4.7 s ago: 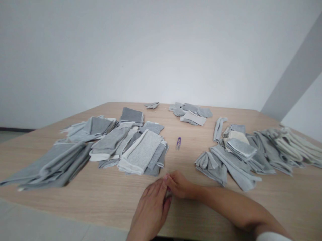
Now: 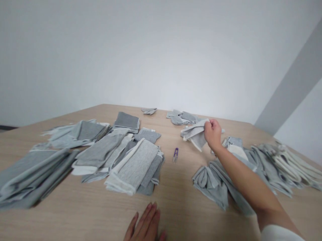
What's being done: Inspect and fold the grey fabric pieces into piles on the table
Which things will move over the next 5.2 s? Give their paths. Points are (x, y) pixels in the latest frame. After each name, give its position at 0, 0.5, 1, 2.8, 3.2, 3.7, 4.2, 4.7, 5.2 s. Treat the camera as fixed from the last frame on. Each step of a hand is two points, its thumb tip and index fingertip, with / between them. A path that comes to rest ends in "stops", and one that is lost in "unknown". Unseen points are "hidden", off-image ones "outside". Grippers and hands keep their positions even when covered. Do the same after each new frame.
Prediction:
heather grey fabric piece with cream edges: (198, 134) (178, 229) (171, 231) (184, 205) (183, 204) (183, 201) (183, 201) (183, 201) (183, 195)
right hand: (207, 123)/(204, 125) (193, 187)/(191, 194) (183, 224)/(174, 208) (193, 192)/(191, 179) (192, 201)/(187, 186) outside/(168, 216) outside outside/(172, 220) (185, 223)/(177, 205)

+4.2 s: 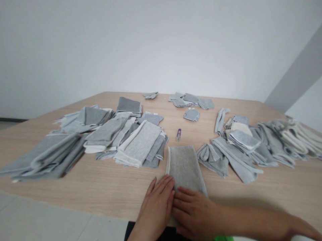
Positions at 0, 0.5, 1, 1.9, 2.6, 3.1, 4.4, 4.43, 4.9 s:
heather grey fabric piece with cream edges: (185, 172) (184, 172) (184, 167) (190, 170) (181, 178) (180, 190) (182, 203) (182, 203) (179, 203)
left hand: (171, 194)/(176, 183) (169, 188)/(167, 173) (180, 194)/(175, 171) (169, 189)/(168, 180) (173, 189)/(178, 175) (174, 180)/(176, 178) (163, 203)/(175, 196) (162, 207)/(175, 196) (162, 210)/(171, 196)
right hand: (177, 233)/(167, 211) (180, 210)/(175, 186) (186, 188)/(178, 174) (208, 154)/(202, 154) (192, 201)/(173, 189) outside/(171, 220) (190, 198)/(179, 193) (191, 202)/(179, 194) (193, 210)/(180, 200)

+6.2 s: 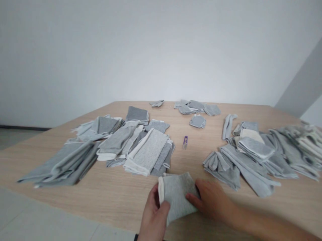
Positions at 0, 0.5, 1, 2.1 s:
heather grey fabric piece with cream edges: (178, 195) (168, 194) (186, 195) (149, 147)
left hand: (169, 200)/(165, 183) (167, 202)/(164, 190) (181, 211)/(177, 195) (176, 208)/(177, 199)
right hand: (188, 195)/(196, 193) (190, 196)/(192, 186) (189, 215)/(183, 201) (154, 146)/(155, 152)

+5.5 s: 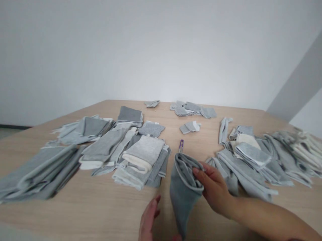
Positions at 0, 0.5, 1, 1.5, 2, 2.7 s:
darker blue-grey fabric piece: (185, 188) (165, 214) (170, 205) (167, 202) (161, 191) (161, 189)
right hand: (193, 168)/(190, 176) (185, 171)/(187, 187) (182, 175)/(185, 190) (188, 168)/(191, 182) (209, 142)/(209, 149) (203, 142)/(205, 148)

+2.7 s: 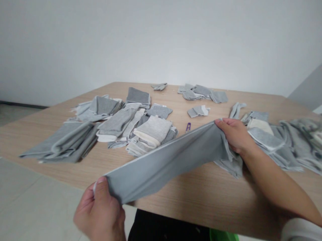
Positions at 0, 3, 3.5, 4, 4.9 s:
darker blue-grey fabric piece: (168, 163) (196, 204) (203, 183) (208, 156) (187, 162)
left hand: (105, 177)/(106, 181) (154, 176)/(158, 161) (149, 177)/(152, 175) (143, 174)/(141, 169) (120, 172)/(114, 173)

